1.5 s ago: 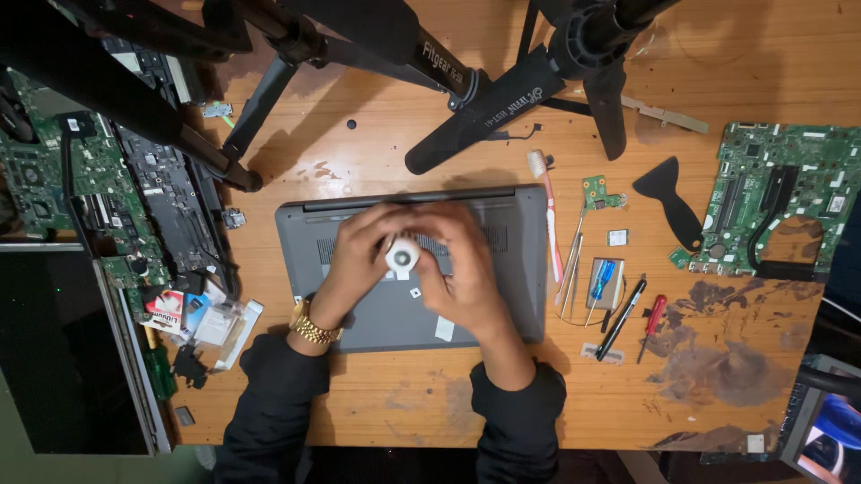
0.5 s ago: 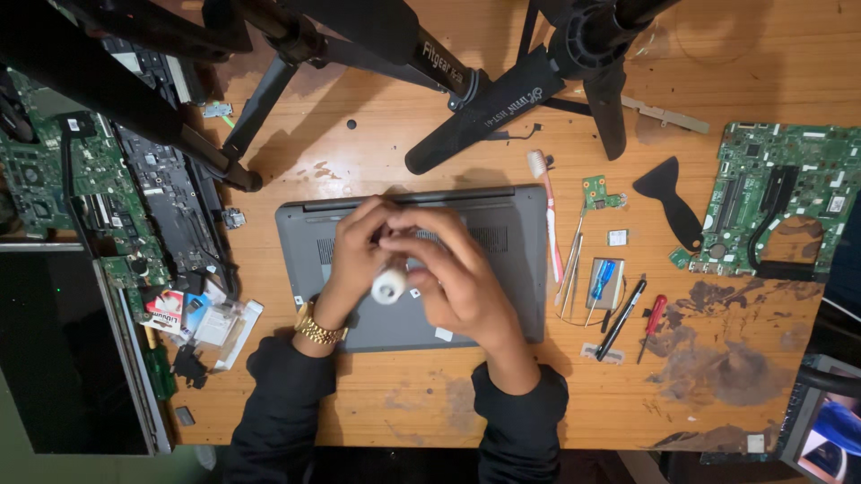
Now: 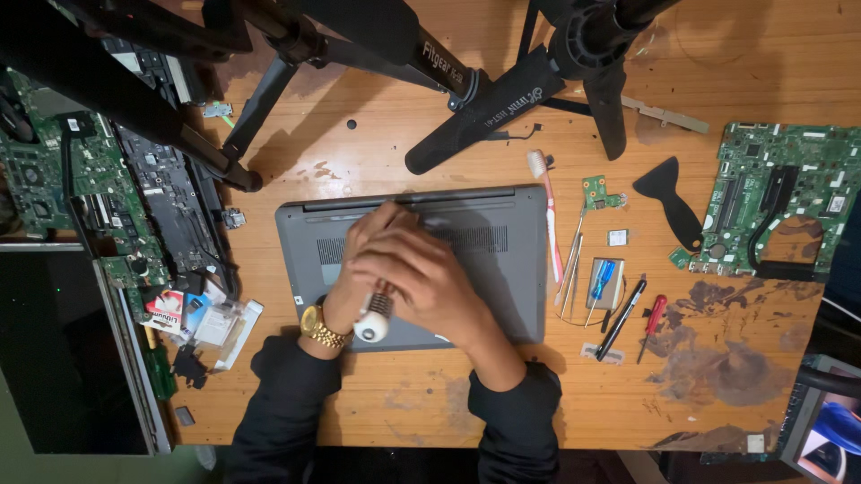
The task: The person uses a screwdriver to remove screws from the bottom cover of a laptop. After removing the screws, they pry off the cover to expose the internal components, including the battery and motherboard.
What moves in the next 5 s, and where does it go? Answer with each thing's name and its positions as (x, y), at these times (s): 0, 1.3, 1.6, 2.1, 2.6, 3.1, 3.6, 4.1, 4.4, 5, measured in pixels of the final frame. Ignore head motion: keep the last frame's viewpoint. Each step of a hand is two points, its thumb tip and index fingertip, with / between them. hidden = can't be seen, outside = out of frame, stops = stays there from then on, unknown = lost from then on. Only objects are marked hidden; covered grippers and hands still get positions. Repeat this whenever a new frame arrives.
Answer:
flag-patterned screwdriver: (378, 304) (425, 344) (462, 356) (454, 342) (429, 352) (425, 360) (413, 362) (410, 365) (410, 371) (414, 377)
left hand: (415, 236)/(412, 227) (397, 228)/(398, 220) (294, 252)/(292, 234) (417, 308)/(425, 297) (412, 304)/(424, 298) (417, 307)/(415, 297) (417, 310)/(420, 303) (419, 311)/(419, 303) (416, 310)/(421, 303) (425, 305)/(424, 301)
right hand: (353, 282)/(357, 258) (385, 332)/(402, 298) (424, 342)/(446, 312) (426, 345)/(440, 319) (418, 351)/(418, 328) (407, 361)/(408, 344) (397, 355)/(405, 335) (397, 364)/(403, 345) (398, 365)/(395, 346) (400, 373)/(399, 357)

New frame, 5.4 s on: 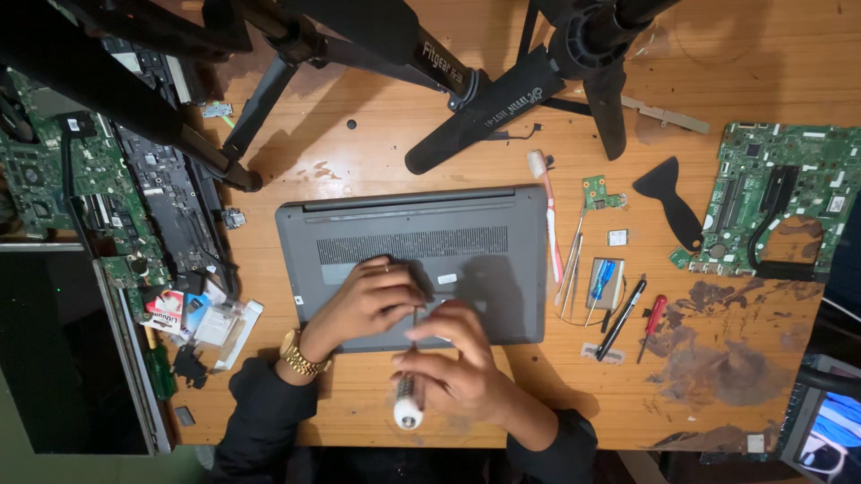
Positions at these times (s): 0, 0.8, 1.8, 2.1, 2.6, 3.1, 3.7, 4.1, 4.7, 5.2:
flag-patterned screwdriver: (409, 380) hidden (661, 327) stops
gray laptop: (416, 266) (416, 266) (416, 266) (416, 266) (430, 276) stops
left hand: (422, 312)/(422, 304) (421, 302)/(419, 297) (366, 289)/(359, 259) (423, 228)/(405, 187) (446, 223)/(441, 192) (450, 223)/(443, 208) (454, 216)/(444, 200) (452, 213)/(440, 205) (446, 211)/(437, 196) (436, 203)/(426, 199)
right hand: (398, 377)/(403, 358) (616, 364)/(646, 346) (524, 272)/(543, 249) (465, 224)/(489, 189) (471, 203)/(483, 195) (474, 203)/(489, 197) (477, 190)/(487, 190) (478, 188)/(488, 189) (468, 197)/(479, 197) (463, 209)/(475, 199)

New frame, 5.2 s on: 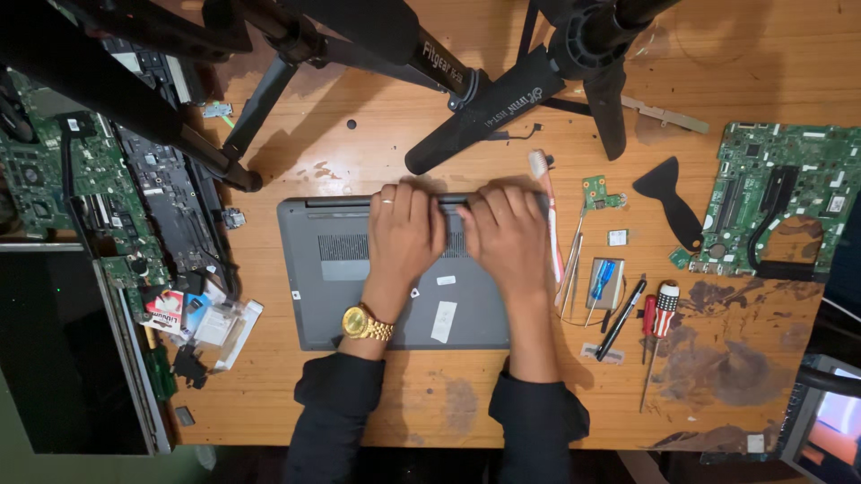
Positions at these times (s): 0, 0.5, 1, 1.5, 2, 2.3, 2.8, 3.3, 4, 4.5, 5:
gray laptop: (428, 277) (425, 274) (414, 271) (415, 272) (414, 271) (414, 271) (406, 277) (395, 282) (442, 270) (442, 271) (431, 271)
left hand: (435, 202)/(425, 198) (423, 195)/(412, 204) (403, 199)/(394, 199) (388, 207)/(376, 202) (379, 203)/(371, 198) (369, 198)/(364, 202) (369, 199)/(363, 192) (364, 198)/(352, 200) (353, 197)/(342, 201) (343, 205)/(328, 206) (318, 207)/(306, 196)
right hand: (462, 208)/(475, 199) (465, 198)/(473, 198) (462, 197)/(471, 197) (444, 199)/(460, 202) (396, 205)/(422, 203) (398, 205)/(422, 202) (382, 212)/(406, 203) (378, 208)/(397, 200) (360, 207)/(374, 204) (357, 212)/(374, 203) (344, 213)/(360, 208)

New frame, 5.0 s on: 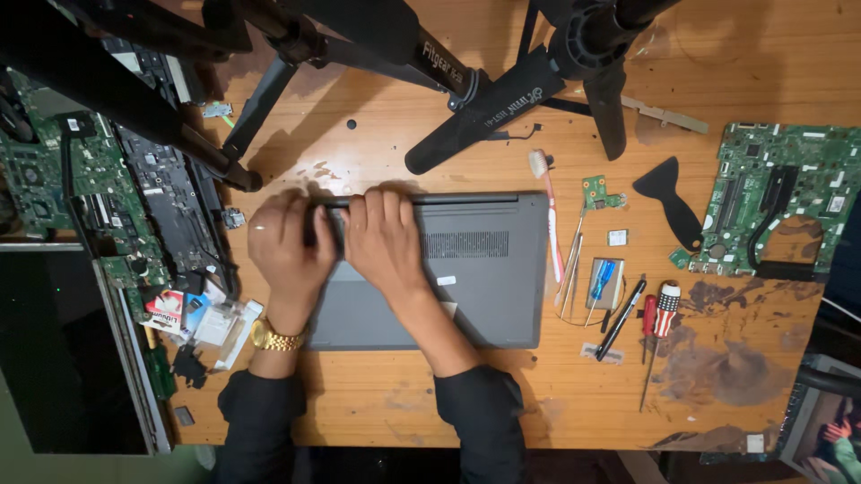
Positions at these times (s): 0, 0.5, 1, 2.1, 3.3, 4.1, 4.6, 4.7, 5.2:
left hand: (318, 208)/(306, 197) (308, 205)/(304, 199) (311, 241)/(279, 220) (325, 288)/(281, 261) (334, 324)/(286, 290) (308, 329)/(290, 303) (333, 348)/(296, 301) (336, 367)/(297, 302) (330, 358)/(303, 327)
right hand: (343, 213)/(359, 209) (325, 216)/(337, 213) (318, 221)/(330, 208) (285, 261)/(284, 240) (287, 279)/(293, 267) (287, 305)/(296, 292) (280, 322)/(300, 294) stops

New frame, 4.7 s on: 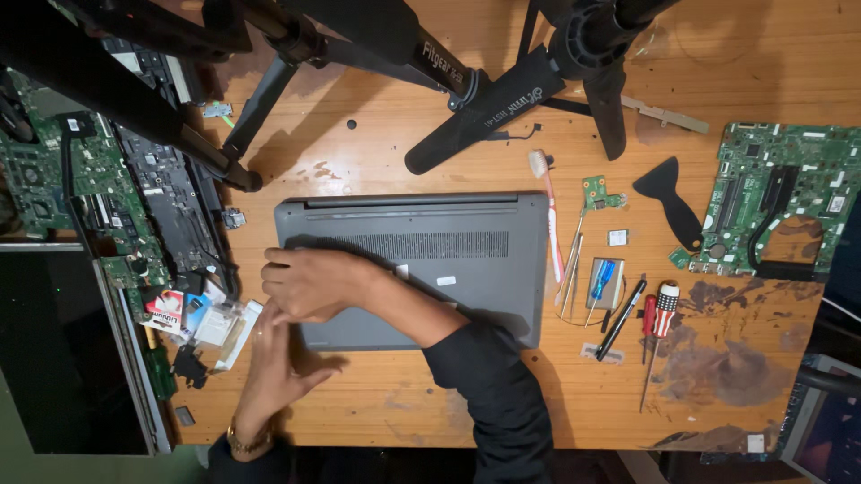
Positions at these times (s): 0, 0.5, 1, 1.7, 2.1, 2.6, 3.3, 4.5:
gray laptop: (414, 272) (414, 272) (414, 271) (414, 271) (414, 271) (414, 271) (389, 269) (389, 269)
left hand: (336, 367)/(297, 303) (330, 358)/(303, 327) (328, 353)/(298, 319) (325, 350)/(305, 313) (326, 355)/(306, 306) (326, 351)/(319, 292) (482, 284)/(479, 236) (511, 248)/(511, 198)
right hand: (279, 326)/(297, 296) (276, 326)/(293, 294) (296, 301)/(298, 270) (326, 336)/(326, 292) (339, 336)/(323, 296) (355, 335)/(348, 300) (518, 269)/(550, 243) (614, 297)/(619, 293)

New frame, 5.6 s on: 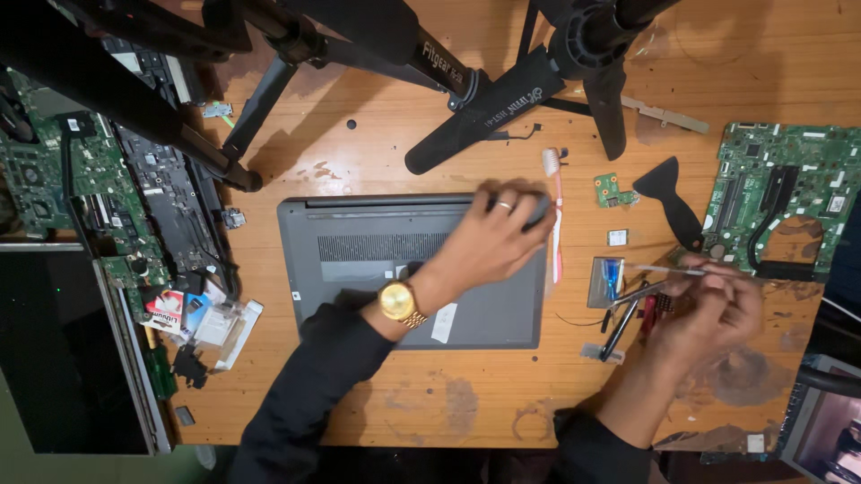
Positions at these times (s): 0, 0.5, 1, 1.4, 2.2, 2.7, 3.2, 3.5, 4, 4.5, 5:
thin metal pry tool: (693, 272) (721, 304) (612, 276) (609, 279) (610, 326) (603, 334) (593, 337) (634, 369) (605, 370) (586, 380) (533, 414)
metal tweezers: (643, 292) (648, 275) stops
left hand: (534, 244)/(547, 207) (534, 255)/(545, 243) (535, 259)/(548, 245) (529, 280)/(535, 264) (530, 273)/(539, 267) (526, 268)/(541, 265) (527, 311)/(532, 305) (531, 321)/(538, 311) (527, 315)/(538, 317) (531, 331)/(534, 318) (528, 326)/(533, 321)
right hand: (709, 270)/(701, 272) (716, 304)/(704, 293) (633, 277)/(638, 269) (629, 283)/(635, 278) (627, 329)/(630, 324) (609, 339)/(616, 333) (583, 337)/(583, 325) (635, 374)/(625, 361) (601, 372)/(596, 360) (579, 381)/(579, 364) (529, 411)/(537, 408)

